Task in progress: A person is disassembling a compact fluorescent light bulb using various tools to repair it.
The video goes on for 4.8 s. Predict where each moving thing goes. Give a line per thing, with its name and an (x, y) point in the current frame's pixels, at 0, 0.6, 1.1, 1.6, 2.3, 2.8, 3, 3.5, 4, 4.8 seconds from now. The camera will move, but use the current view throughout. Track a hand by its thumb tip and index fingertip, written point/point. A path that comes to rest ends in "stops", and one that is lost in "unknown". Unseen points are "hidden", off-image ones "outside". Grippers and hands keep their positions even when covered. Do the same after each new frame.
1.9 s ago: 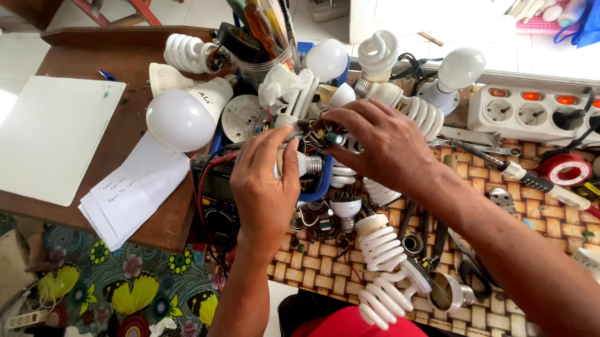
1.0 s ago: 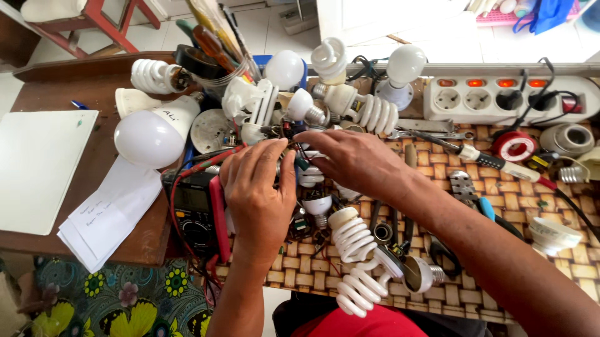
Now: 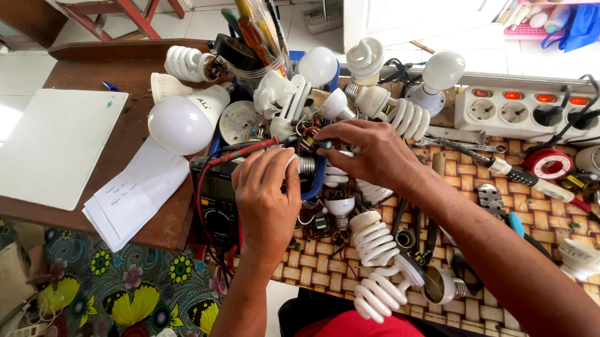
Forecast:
large spiral CFL bulb with handwritten base: hidden hidden hidden outside outside outside outside outside outside (570, 197)
small circuit board with capacitor: (311, 141) (300, 135) (311, 141) (305, 144) stops
left hand: (295, 159)/(293, 150) (285, 159)/(284, 149) (302, 158)/(298, 149) (403, 160)/(404, 150) outside outside outside outside (590, 226)/(568, 169) (569, 189)/(562, 173)
right hand: (323, 151)/(313, 136) (305, 148)/(304, 107) (325, 154)/(320, 133) (440, 163)/(444, 145) outside outside outside outside (551, 181)/outside (542, 223)/(544, 211)

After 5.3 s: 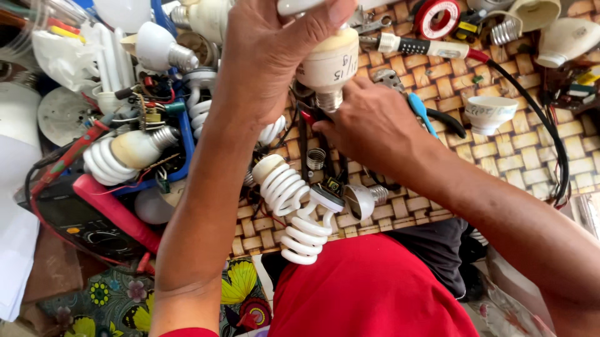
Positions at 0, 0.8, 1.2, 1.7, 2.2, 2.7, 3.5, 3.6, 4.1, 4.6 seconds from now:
large spiral CFL bulb with handwritten base: (323, 28) (248, 5) outside outside outside outside (294, 22) (292, 20) (300, 29) (313, 14)
black metal crimping tool: (317, 150) (317, 150) (321, 123) (343, 22) (356, 15) outside outside outside (361, 8) outside
left hand: (347, 11)/outside (282, 3)/outside (261, 4)/outside outside outside (314, 5)/(312, 1) (343, 52)/outside (332, 52)/outside (339, 52)/outside (358, 40)/outside
right hand: (315, 125)/(342, 102) (315, 114)/(326, 102) (325, 78)/(322, 79) (356, 31)/(345, 24) (335, 52)/(326, 28) (373, 23)/outside (376, 23)/(370, 36) (370, 43)/(362, 32) (372, 51)/(358, 0) (373, 24)/outside

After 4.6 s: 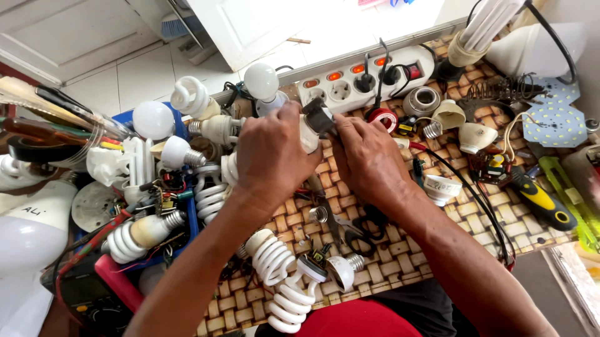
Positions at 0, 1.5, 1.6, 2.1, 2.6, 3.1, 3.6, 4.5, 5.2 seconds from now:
large spiral CFL bulb with handwritten base: (286, 145) (257, 141) (265, 137) (276, 178) (284, 188) (240, 155) (254, 157) (293, 170) (299, 163)
black metal crimping tool: (322, 124) (328, 115) (328, 115) (326, 132) (346, 103) (297, 154) (290, 215) stops
left hand: (324, 148)/(296, 118) (305, 111)/(292, 95) (321, 140)/(298, 102) (317, 184)/(332, 150) (321, 194)/(325, 153) (274, 149)/(265, 118) (286, 151)/(281, 119) (335, 169)/(326, 143) (331, 166)/(329, 129)
right hand: (332, 139)/(329, 117) (330, 133)/(334, 126) (326, 131)/(331, 123) (344, 135)/(336, 112) (344, 114)/(342, 118) (305, 162)/(323, 170) (293, 165)/(306, 162) (325, 122)/(316, 103) (331, 138)/(311, 110)

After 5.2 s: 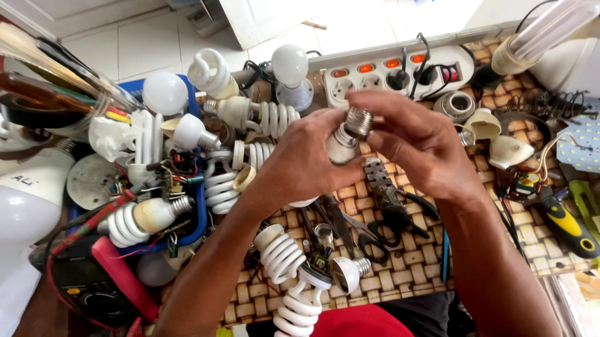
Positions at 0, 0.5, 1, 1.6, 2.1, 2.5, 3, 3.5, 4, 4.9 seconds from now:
large spiral CFL bulb with handwritten base: (330, 161) (331, 162) (333, 173) (335, 193) (328, 199) (328, 195) (330, 197) (335, 198) (336, 201) (343, 211)
black-handled pliers: (419, 203) (419, 203) (419, 203) (414, 197) (430, 188) (480, 159) (404, 186) (396, 167) (394, 170) (398, 180)
left hand: (362, 167)/(364, 126) (383, 166)/(367, 133) (382, 160)/(371, 134) (361, 138)/(368, 164) (346, 148)/(362, 146) (347, 138)/(356, 132) (354, 135)/(352, 142) (355, 139)/(368, 133) (360, 141)/(359, 148) (373, 161)/(362, 153)
right hand: (372, 138)/(358, 104) (351, 130)/(353, 117) (364, 132)/(347, 107) (405, 200)/(407, 186) (436, 184)/(438, 171) (525, 152)/(438, 149) (406, 194)/(415, 181) (390, 176)/(410, 183) (387, 182)/(407, 179) (387, 185)/(415, 196)

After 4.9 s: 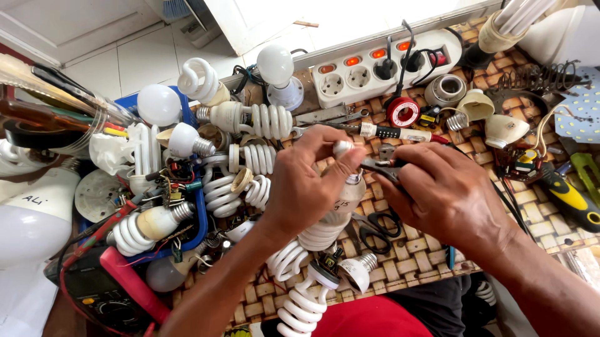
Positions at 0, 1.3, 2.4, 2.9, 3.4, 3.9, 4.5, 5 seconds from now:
large spiral CFL bulb with handwritten base: (336, 206) (274, 190) (314, 188) (322, 189) (330, 190) (330, 193) (332, 192) (337, 197)
black-handled pliers: (386, 170) (405, 162) (408, 179) hidden hidden hidden hidden hidden
knife with wooden handle: (340, 224) (340, 224) (443, 99) (349, 186) (372, 176) (383, 179) (387, 182) (395, 184)
left hand: (361, 155)/(350, 147) (253, 119)/(269, 124) (313, 115)/(327, 111) (321, 114)/(338, 122) (324, 118)/(344, 126) (325, 120)/(346, 130) (335, 127)/(349, 137) (349, 142)/(353, 130)
right hand: (378, 177)/(407, 185) (419, 162)/(424, 152) (411, 126)/(418, 104) (345, 156)/(344, 148) (354, 158)/(355, 151) (353, 161)/(356, 156) (359, 163)/(360, 159) (365, 162)/(369, 161)

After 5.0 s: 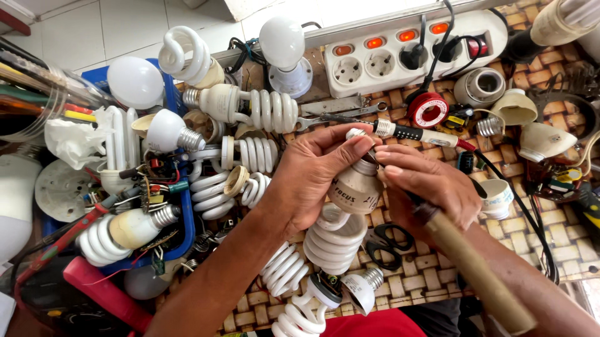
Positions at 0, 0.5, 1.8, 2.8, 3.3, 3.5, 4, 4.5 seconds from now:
large spiral CFL bulb with handwritten base: (345, 208) (332, 198) (339, 212) (336, 211) (334, 217) (335, 219) (336, 218) (333, 222)
knife with wooden handle: (450, 243) (430, 222) (428, 209) (401, 134) (357, 151) stops
left hand: (364, 145)/(369, 129) (347, 126)/(358, 109) (372, 143)/(371, 133) (367, 146)/(374, 125) (367, 151)/(373, 127) (367, 153)/(375, 129) (367, 153)/(377, 143) (372, 157)/(374, 142)
right hand: (384, 174)/(390, 174) (385, 175)/(376, 157) (389, 163)/(389, 173) (403, 141)/(384, 108) (393, 155)/(364, 123) (397, 156)/(363, 126) (393, 158)/(362, 127) (394, 165)/(362, 135)

